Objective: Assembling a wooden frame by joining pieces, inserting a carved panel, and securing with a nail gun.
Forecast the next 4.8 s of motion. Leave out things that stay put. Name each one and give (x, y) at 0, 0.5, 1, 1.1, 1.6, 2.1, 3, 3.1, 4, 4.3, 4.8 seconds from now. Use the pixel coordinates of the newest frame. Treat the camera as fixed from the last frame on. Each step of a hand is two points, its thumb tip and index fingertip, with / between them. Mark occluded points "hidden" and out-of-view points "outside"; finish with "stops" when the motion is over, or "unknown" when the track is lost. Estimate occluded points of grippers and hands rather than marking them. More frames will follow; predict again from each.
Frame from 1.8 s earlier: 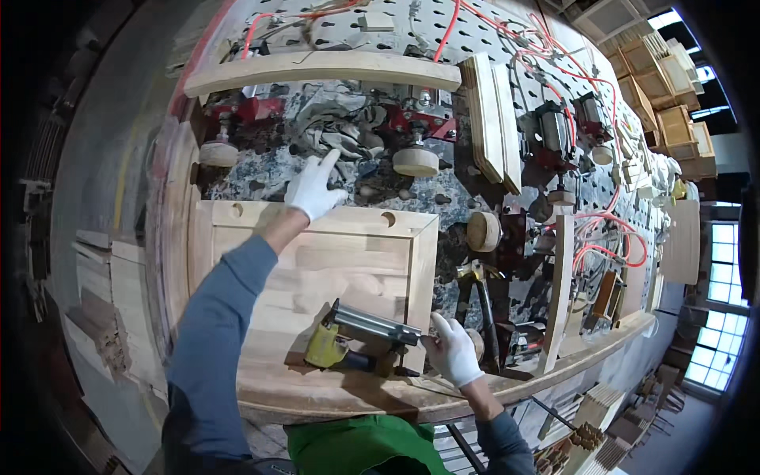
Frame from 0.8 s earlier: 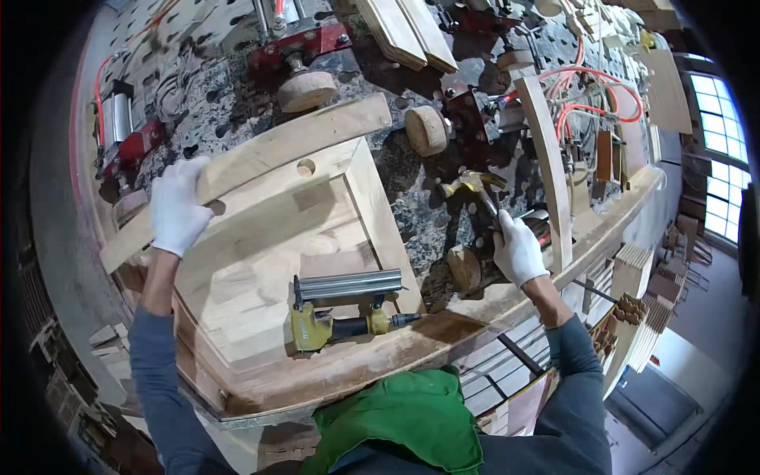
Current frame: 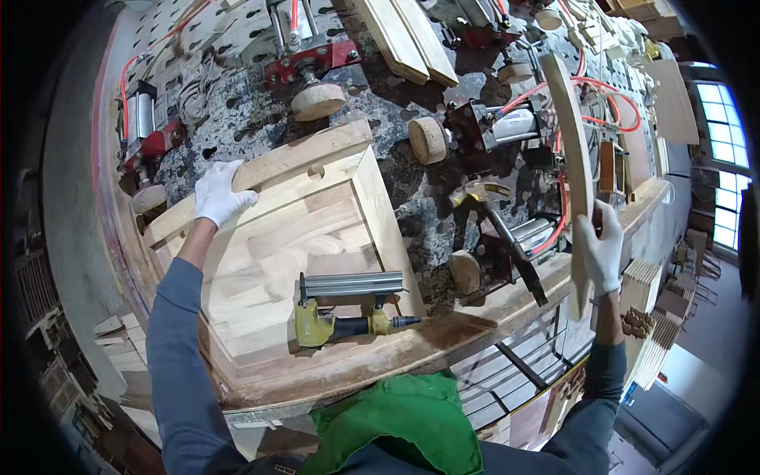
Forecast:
long curved wooden batten with check mark: (264, 170) (244, 172) stops
shorter plain wooden batten: (577, 178) (417, 222) (417, 224) (415, 228) (414, 228) (410, 225) (412, 238) stops
yellow pneumatic nail gun: (344, 311) (344, 311) (345, 305) (341, 299) (313, 319) (320, 315) (319, 330) (318, 329) (319, 331) (320, 331) (321, 325)
left hand: (245, 195)/(234, 162) (343, 359)/(326, 339) (353, 314)/(342, 296) (352, 304)/(343, 290) (314, 319)/(308, 306) (330, 324)/(321, 312) (349, 333)/(328, 326) (349, 333)/(328, 327) (344, 336)/(324, 326) stops
right hand: (573, 219)/(579, 203) (419, 252)/(439, 251) (414, 244)/(436, 238) (410, 246)/(431, 237) (410, 247)/(424, 244) (410, 253)/(419, 243) (529, 118)/(529, 118) (526, 115)/(526, 115) (562, 148)/(563, 150) (557, 144)/(562, 146) (557, 136)/(560, 141)

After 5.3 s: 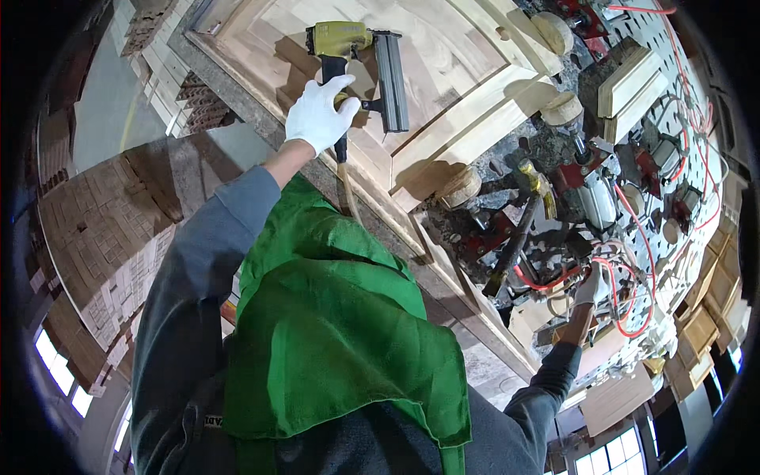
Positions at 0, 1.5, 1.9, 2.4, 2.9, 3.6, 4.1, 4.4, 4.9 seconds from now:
yellow pneumatic nail gun: (356, 75) (373, 38) outside outside outside outside outside outside outside
left hand: (351, 102)/(349, 79) (317, 48)/(322, 51) outside outside outside outside outside outside (394, 12)/(392, 16)
right hand: (597, 259)/(594, 263) (345, 51)/(379, 40) outside outside outside outside outside outside outside

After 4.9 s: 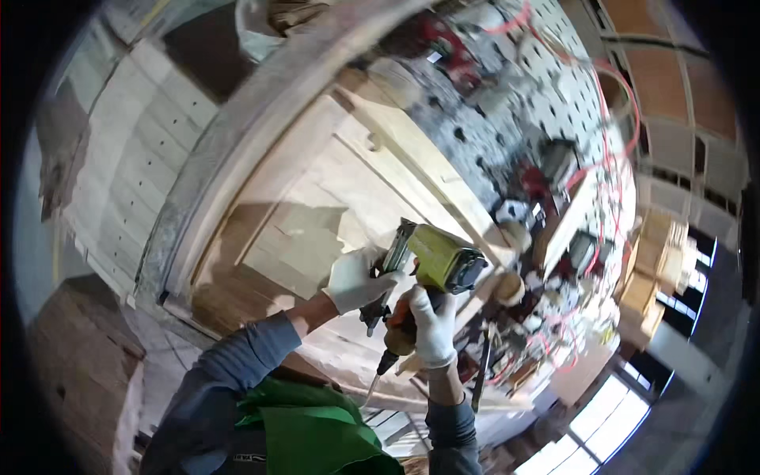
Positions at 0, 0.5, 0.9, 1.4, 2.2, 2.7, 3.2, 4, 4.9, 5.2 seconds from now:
yellow pneumatic nail gun: (422, 273) (471, 324) (484, 304) (484, 305) (492, 301) (492, 301) (489, 315) (452, 387) (416, 396) (406, 391)
left hand: (399, 276)/(387, 261) (453, 315)/(442, 304) (467, 298)/(451, 292) (466, 299)/(449, 293) (475, 295)/(460, 290) (476, 294)/(459, 290) (467, 305)/(461, 295) (382, 373)/(375, 385) (400, 352)/(395, 355) (415, 358)/(411, 361)
right hand: (416, 289)/(408, 292) (478, 329)/(468, 330) (497, 303)/(484, 298) (497, 302)/(481, 301) (505, 299)/(492, 298) (504, 298)/(491, 297) (507, 315)/(491, 306) (458, 390)/(450, 390) (421, 410)/(406, 413) (411, 405)/(405, 388)

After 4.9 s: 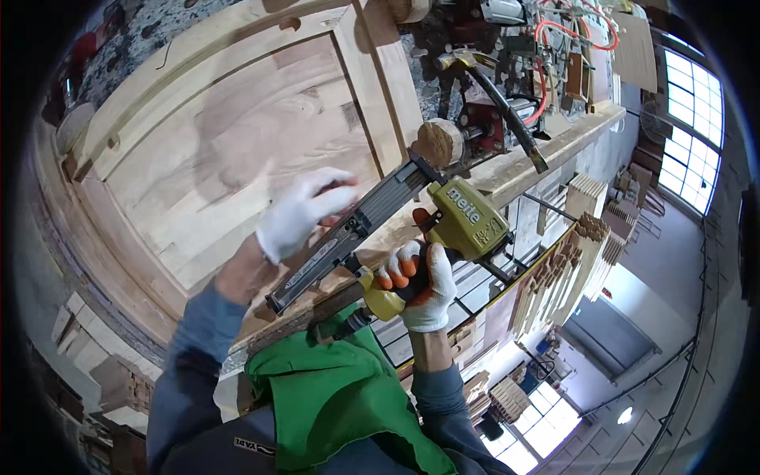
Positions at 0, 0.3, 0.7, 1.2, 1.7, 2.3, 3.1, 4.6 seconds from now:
yellow pneumatic nail gun: (416, 232) (407, 233) (398, 230) (379, 231) (380, 240) (387, 251) (412, 258) (390, 239)
left hand: (346, 201)/(351, 207) (378, 185)/(386, 190) (352, 175)/(369, 172) (340, 187)/(351, 176) (337, 191)/(358, 200) (346, 204)/(363, 212) (271, 300)/(287, 294) (345, 246)/(362, 223)
right hand: (443, 243)/(419, 267) (422, 248)/(395, 233) (417, 242)/(394, 218) (400, 237)/(384, 214) (399, 249)/(382, 229) (411, 257)/(387, 238) (437, 264)/(418, 242) (401, 234)/(392, 227)

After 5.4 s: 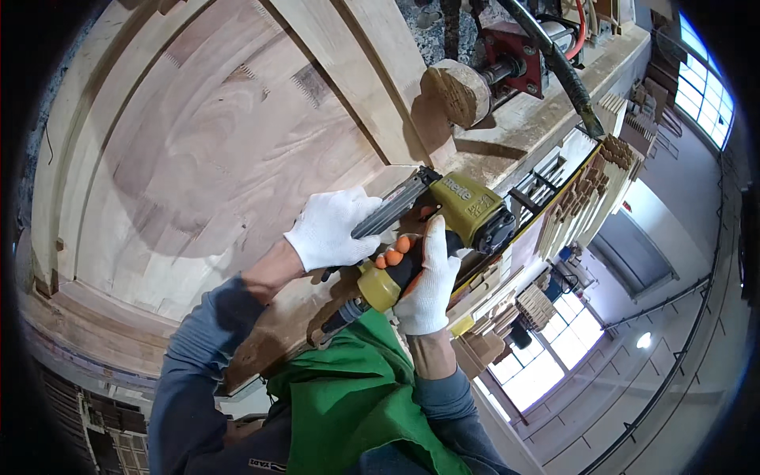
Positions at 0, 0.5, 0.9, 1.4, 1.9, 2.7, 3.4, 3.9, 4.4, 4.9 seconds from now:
yellow pneumatic nail gun: (418, 223) (420, 223) (416, 223) (415, 223) (488, 188) (327, 248) (289, 279) (219, 307) (226, 318) (225, 305)
left hand: (371, 237)/(377, 217) (370, 233)/(373, 215) (367, 238)/(368, 219) (364, 242)/(369, 220) (385, 189)/(376, 175) (312, 220)/(308, 209) (190, 278)/(186, 274) (231, 291)/(222, 279) (237, 304)/(221, 296) (233, 300)/(218, 278)
right hand: (436, 219)/(420, 214) (440, 215)/(420, 208) (435, 221)/(414, 211) (436, 222)/(414, 211) (471, 209)/(464, 200) (353, 268)/(369, 256) (318, 291)/(323, 278) (250, 338)/(236, 328) (253, 353)/(232, 337) (253, 338)/(228, 321)

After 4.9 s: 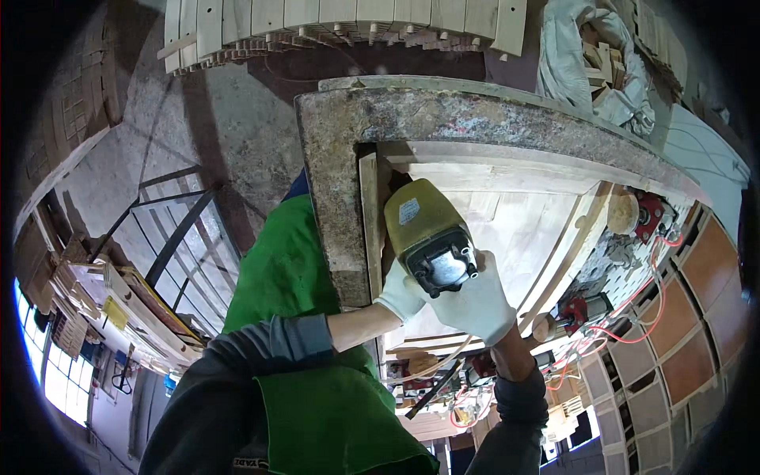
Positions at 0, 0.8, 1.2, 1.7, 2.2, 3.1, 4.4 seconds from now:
long curved wooden batten with check mark: (581, 249) (581, 249) (581, 249) (581, 249) (581, 249) (581, 249) (551, 266)
yellow pneumatic nail gun: (427, 240) (435, 253) (441, 258) (492, 367) (425, 432) hidden (416, 421)
left hand: (430, 261)/(435, 237) (430, 273)/(440, 244) (428, 263)/(441, 247) (432, 319)/(433, 308) (408, 275)/(410, 263) (386, 305)/(376, 298) (547, 251)/(569, 245)
right hand: (414, 286)/(431, 256) (418, 295)/(436, 276) (419, 297)/(433, 282) (448, 378)/(463, 362) (405, 426)/(407, 425) (463, 376)/(468, 379) (435, 356)/(432, 360)

